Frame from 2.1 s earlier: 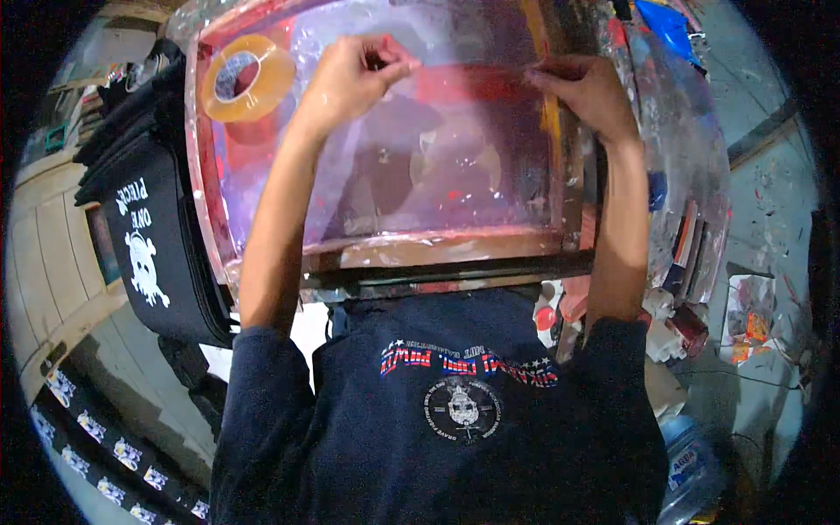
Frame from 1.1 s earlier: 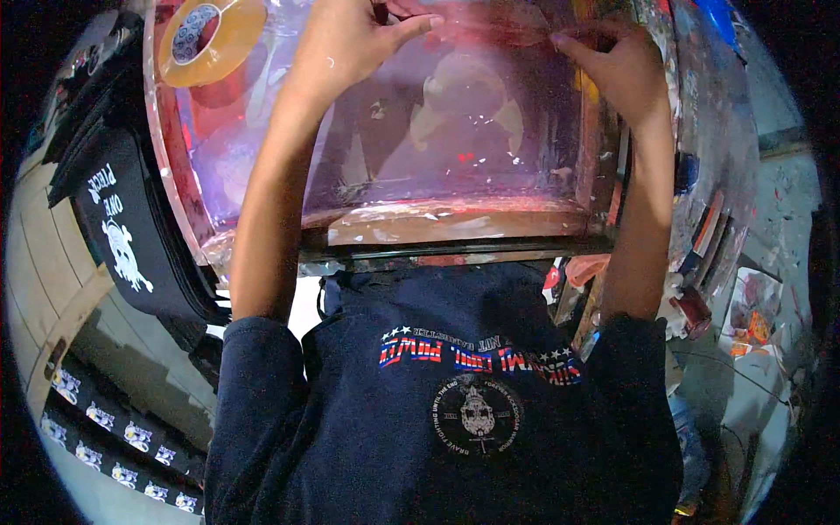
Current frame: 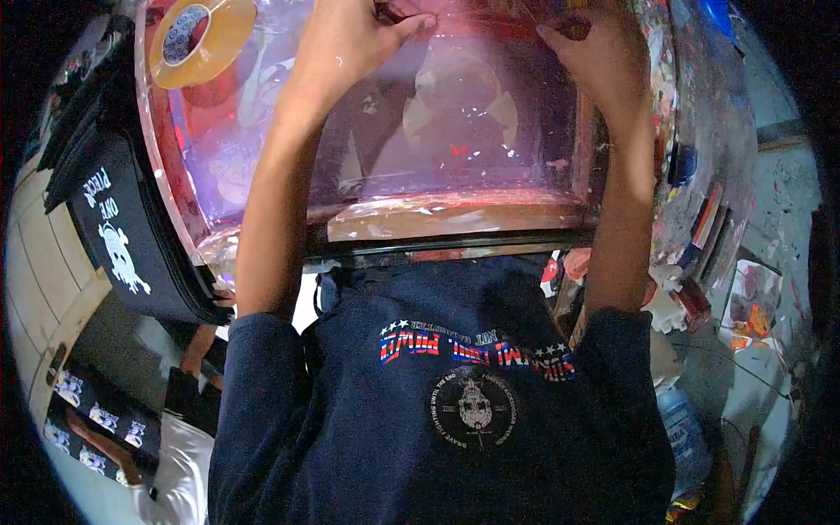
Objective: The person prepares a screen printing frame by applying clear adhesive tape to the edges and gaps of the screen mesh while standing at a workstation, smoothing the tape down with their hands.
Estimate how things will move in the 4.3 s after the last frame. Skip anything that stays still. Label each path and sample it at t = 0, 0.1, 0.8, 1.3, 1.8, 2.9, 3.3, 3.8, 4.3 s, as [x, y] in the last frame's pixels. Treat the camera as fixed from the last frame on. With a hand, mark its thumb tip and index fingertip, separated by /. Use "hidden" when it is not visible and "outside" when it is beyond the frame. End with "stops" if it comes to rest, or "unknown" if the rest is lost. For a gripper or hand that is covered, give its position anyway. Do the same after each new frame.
roll of clear yellowish tape: [201, 39] [201, 39] [201, 39] [201, 39] [201, 39] [201, 39] [201, 39] [199, 68] [43, 387]
strip of clear tape: [486, 22] [480, 22] [478, 17] [455, 16] [394, 20] [394, 20] hidden hidden hidden
strip of clear tape: hidden hidden hidden hidden hidden hidden hidden [263, 15] [546, 244]
left hand: [426, 16]/[408, 21] [424, 18]/[404, 22] [419, 17]/[372, 7] [383, 17]/[355, 8] [315, 101]/[296, 82] [453, 65]/outside [317, 34]/outside [216, 84]/[188, 69] [163, 455]/[130, 468]
right hand: [545, 28]/[571, 30] [543, 27]/[568, 27] [543, 22]/[574, 14] [513, 30]/[528, 8] [421, 59]/outside [466, 41]/outside outside outside [737, 230]/[743, 223]

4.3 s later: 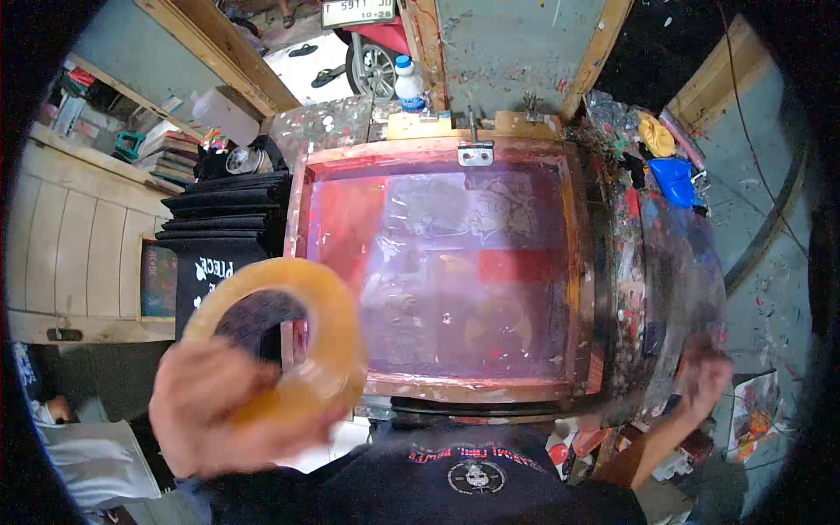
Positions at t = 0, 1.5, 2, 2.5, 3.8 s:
roll of clear yellowish tape: [276, 344] [367, 306] [369, 314] stops
strip of clear tape: [538, 387] [543, 351] [485, 264] [487, 227] [485, 217]
left hand: [315, 429]/[334, 409] [398, 347]/[398, 313] [480, 299]/[484, 262] [413, 232]/[411, 228] [414, 220]/[402, 213]
right hand: [699, 373]/[707, 366] [625, 294]/[599, 265] [564, 240]/[543, 221] [570, 222]/[563, 208] [563, 226]/[565, 203]

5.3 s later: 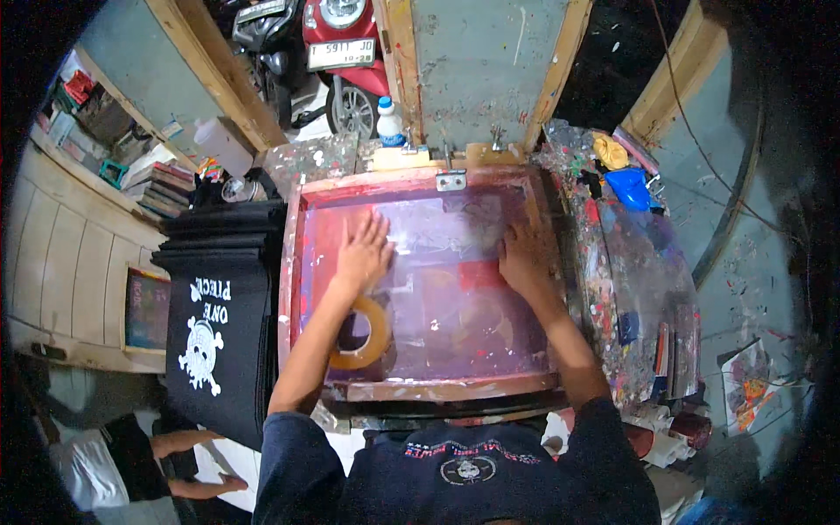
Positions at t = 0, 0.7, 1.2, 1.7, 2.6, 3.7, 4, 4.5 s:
roll of clear yellowish tape: [356, 332] [337, 335] [312, 334] [262, 437] [357, 315] [359, 322] stops
strip of clear tape: hidden [394, 332] [483, 334] [570, 423] [541, 282] [454, 221] stops
left hand: [389, 250]/[382, 222] [355, 370]/[339, 341] [341, 369]/[337, 331] outside [385, 348]/[390, 324] [388, 253]/[391, 242] [379, 230]/[375, 225] [382, 228]/[377, 228]
right hand: [496, 247]/[501, 232] [414, 332]/[417, 326] [609, 316]/[614, 308] [718, 385]/[722, 383] [584, 250]/[562, 234] [527, 218]/[522, 210] [526, 217]/[523, 214] [530, 224]/[527, 213]

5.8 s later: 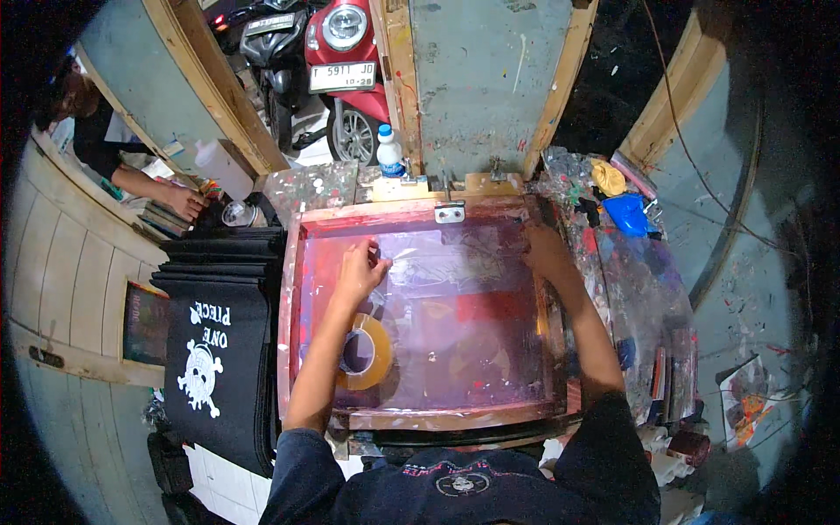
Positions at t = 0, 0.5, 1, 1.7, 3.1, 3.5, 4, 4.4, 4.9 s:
roll of clear yellowish tape: [360, 350] [360, 350] [360, 350] [374, 360] [236, 506] [279, 415] [353, 344] [351, 360] [351, 360]
strip of clear tape: hidden hidden hidden [417, 355] [558, 472] [665, 337] [601, 366] [464, 374] [487, 338]
left hand: [388, 261]/[374, 246] [389, 266]/[378, 251] [380, 279]/[363, 248] [385, 395]/[360, 357] outside [354, 489]/[356, 500] [391, 372]/[390, 349] [489, 393]/[485, 334] [440, 371]/[448, 346]
right hand: [523, 251]/[525, 228] [497, 254]/[503, 232] [444, 317]/[450, 276] [434, 356]/[432, 350] [691, 376]/[696, 378] [681, 320]/[681, 313] [650, 350]/[635, 331] [530, 388]/[491, 368] [575, 321]/[540, 307]

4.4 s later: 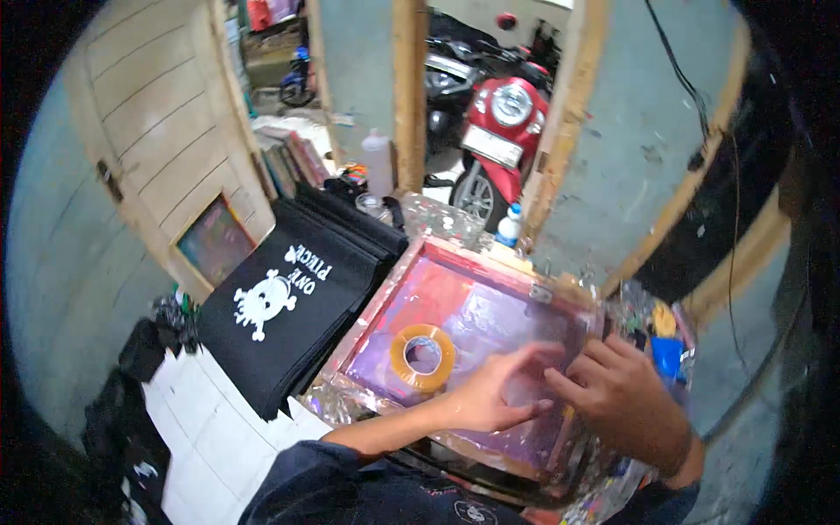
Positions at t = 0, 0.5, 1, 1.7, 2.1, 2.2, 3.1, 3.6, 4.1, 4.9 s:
strip of clear tape: [535, 381] [554, 369] [560, 372] [551, 364] [554, 348] [557, 351] [575, 349] [546, 360] [512, 359] [561, 334]
left hand: [541, 406]/[556, 363] [504, 386]/[516, 372] [505, 417]/[514, 367] [501, 406]/[505, 370] [524, 383]/[537, 324] [503, 381]/[541, 327] [550, 366]/[550, 353] [520, 336]/[513, 341] [453, 289]/[451, 298] [516, 378]/[534, 368]
right hand: [578, 401]/[561, 376] [617, 373]/[601, 352] [615, 370]/[609, 354] [607, 358]/[600, 344] [602, 347]/[598, 334] [606, 346]/[602, 333] [612, 348]/[609, 336] [584, 397]/[580, 374] [577, 430]/[578, 407] [615, 324]/[611, 310]

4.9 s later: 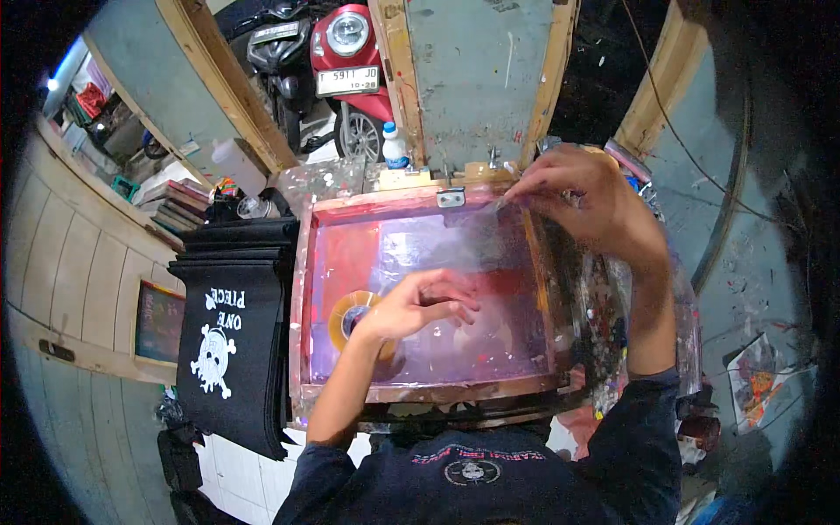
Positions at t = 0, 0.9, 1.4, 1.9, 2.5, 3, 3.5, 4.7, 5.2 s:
strip of clear tape: [475, 243] [457, 228] [458, 224] [457, 222] [456, 222] [451, 222] stops
left hand: [455, 309]/[471, 289] [388, 231]/[384, 228] [390, 232]/[386, 234] [392, 235]/[385, 236] [395, 238]/[385, 239] [383, 231]/[367, 226] [428, 257]/[414, 228] [448, 386]/[427, 348] [456, 386]/[429, 349]
right hand: [531, 206]/[517, 192] [527, 225]/[527, 220] [528, 226]/[526, 204] [527, 222]/[522, 189] [525, 221]/[518, 194] [523, 220]/[522, 198] [489, 241]/[508, 219] [496, 320]/[521, 290] [449, 305]/[460, 270]

